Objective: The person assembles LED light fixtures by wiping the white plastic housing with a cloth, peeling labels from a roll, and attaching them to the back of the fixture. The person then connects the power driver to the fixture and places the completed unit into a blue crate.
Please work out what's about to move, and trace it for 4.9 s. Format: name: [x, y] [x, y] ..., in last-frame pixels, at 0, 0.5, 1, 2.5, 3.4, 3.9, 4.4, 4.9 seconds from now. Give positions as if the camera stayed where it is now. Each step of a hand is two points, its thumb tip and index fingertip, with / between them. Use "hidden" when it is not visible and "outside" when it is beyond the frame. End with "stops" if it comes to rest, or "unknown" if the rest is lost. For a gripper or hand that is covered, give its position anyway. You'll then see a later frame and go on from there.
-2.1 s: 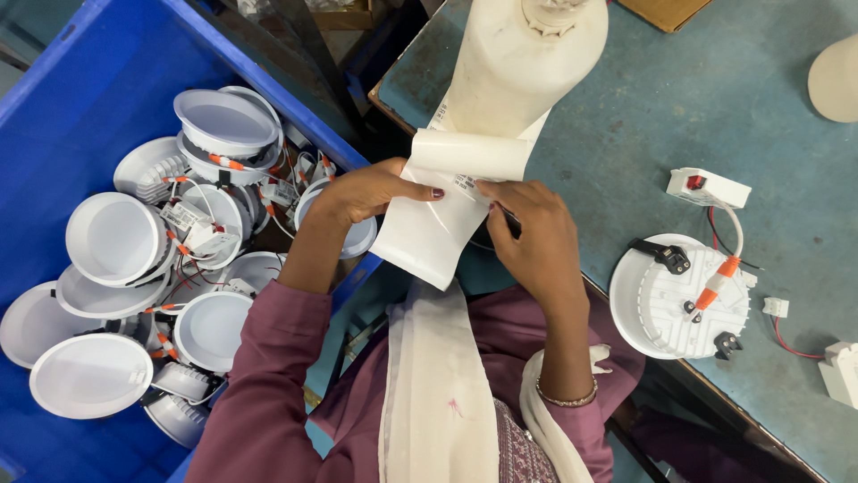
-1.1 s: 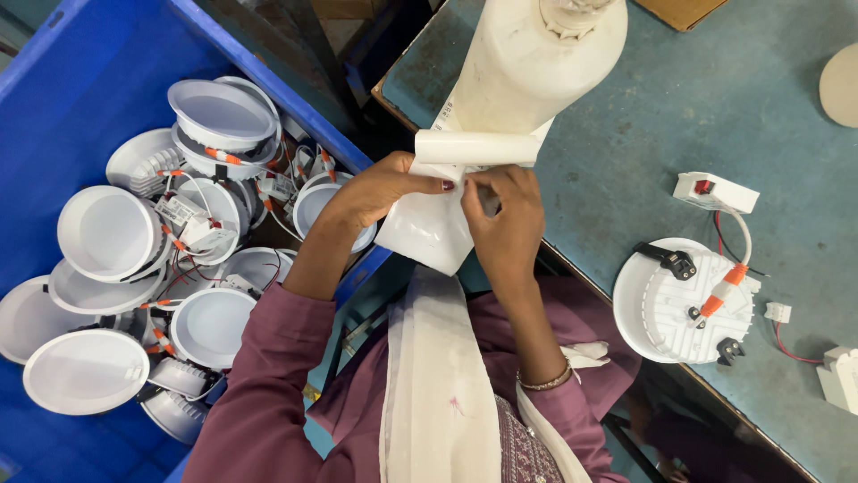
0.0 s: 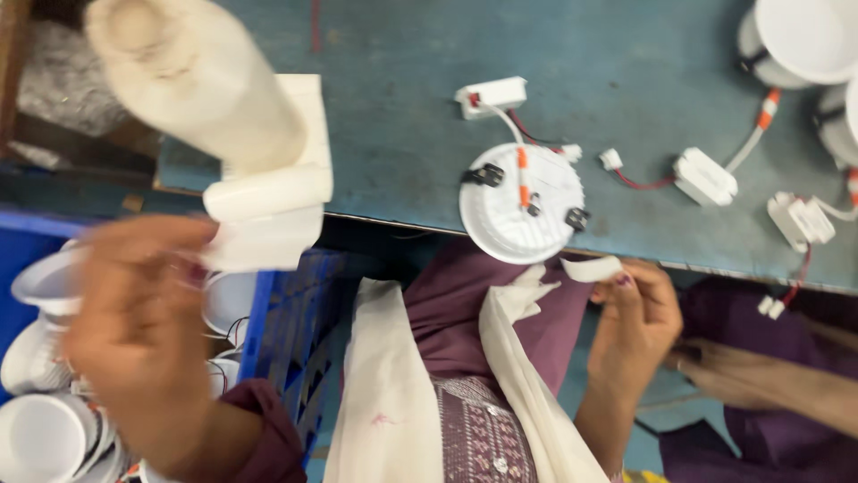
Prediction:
small white printed label: [591, 268] [570, 256] [569, 272] [540, 234] [523, 224] stops
left hand: [242, 256]/[243, 229] [548, 287]/[555, 282] [537, 281]/[537, 274] [531, 206]/[531, 185] [497, 224]/[494, 218] stops
right hand: [620, 276]/[619, 270] [573, 280]/[650, 278] [576, 284]/[603, 261] [562, 239]/[569, 237] [540, 227]/[540, 228] [539, 222]/[540, 222] stops

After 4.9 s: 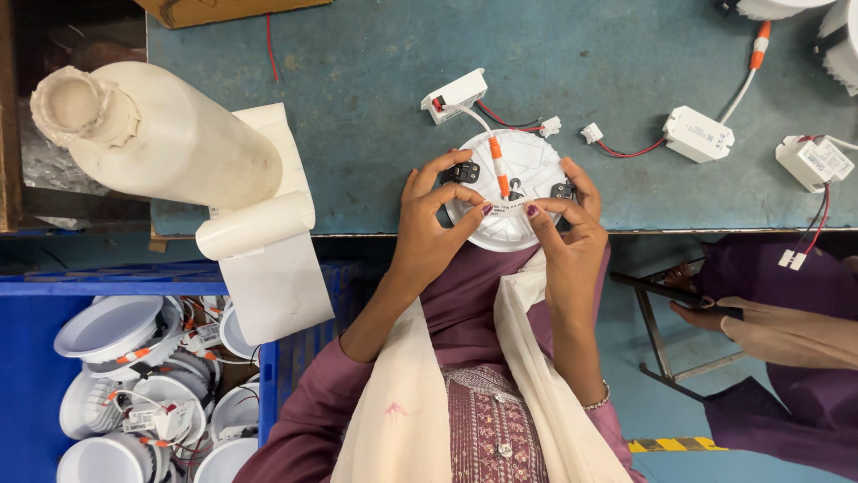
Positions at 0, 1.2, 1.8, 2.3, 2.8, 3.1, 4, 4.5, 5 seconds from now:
round white LED fixture with wired driver: [509, 189] [509, 198] [514, 201] stops
left hand: [485, 213]/[479, 209] [502, 203]/[496, 193] [504, 210]/[498, 203] [514, 209]/[503, 208] [512, 212]/[506, 209] [513, 212]/[506, 209] [504, 194]/[496, 188] [493, 199]/[491, 182] [492, 199]/[485, 182]
right hand: [526, 211]/[528, 206] [520, 203]/[526, 195] [521, 203]/[527, 193] [520, 203]/[525, 192] [522, 204]/[524, 192] [523, 203]/[526, 192] [528, 210]/[515, 191] [516, 208]/[522, 203] [514, 214]/[490, 195]

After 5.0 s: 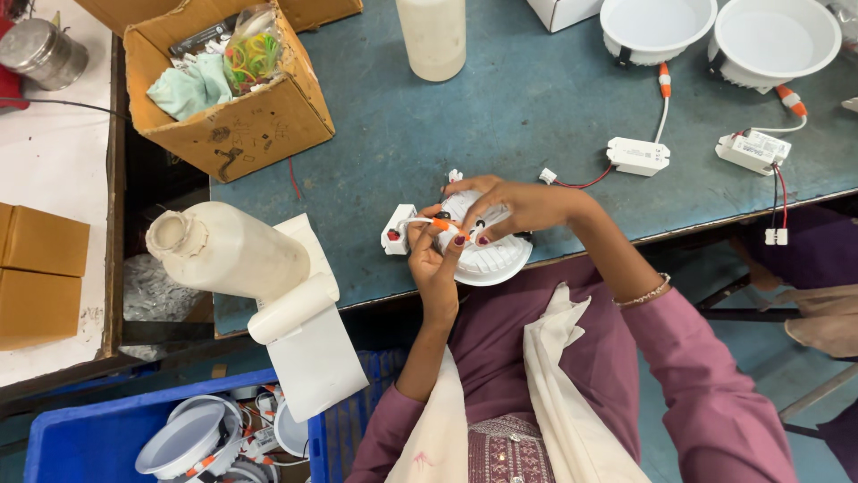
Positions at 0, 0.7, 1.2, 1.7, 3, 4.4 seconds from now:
round white LED fixture with wired driver: [484, 237] [473, 239] [474, 232] [498, 230] [719, 93] [701, 96]
left hand: [461, 236]/[456, 226] [447, 235]/[435, 218] [470, 240]/[460, 237] [491, 227]/[487, 232] [582, 143]/[591, 119] [566, 143]/[575, 133]
right hand: [485, 245]/[462, 235] [470, 241]/[456, 232] [528, 232]/[528, 229] [529, 271]/[535, 258] [742, 160]/[744, 143] [722, 147]/[731, 132]

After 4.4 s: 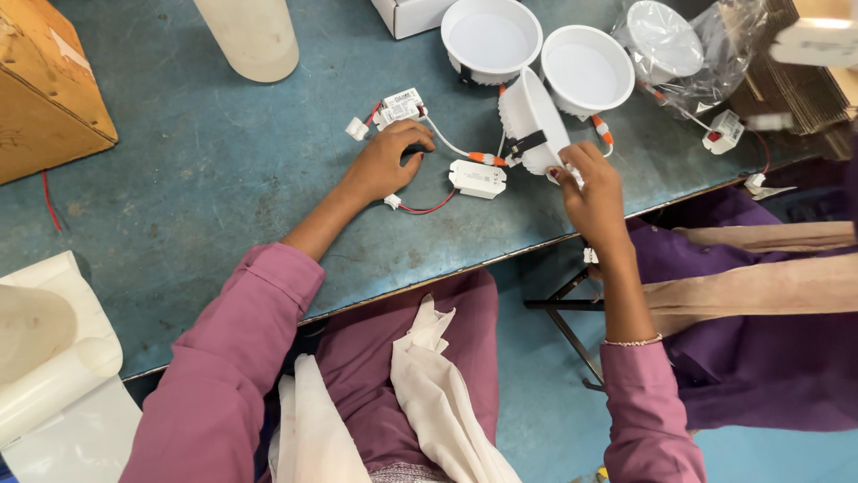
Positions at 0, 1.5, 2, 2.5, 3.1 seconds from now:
round white LED fixture with wired driver: [535, 122] [583, 57] [567, 67] [567, 67] hidden
left hand: [419, 157]/[428, 147] [415, 147]/[420, 143] [413, 138]/[420, 134] [211, 322]/[226, 309] outside
right hand: [554, 172]/[560, 159] [557, 105]/[579, 74] outside/[819, 59] [397, 350]/[411, 331] [319, 412]/[319, 399]

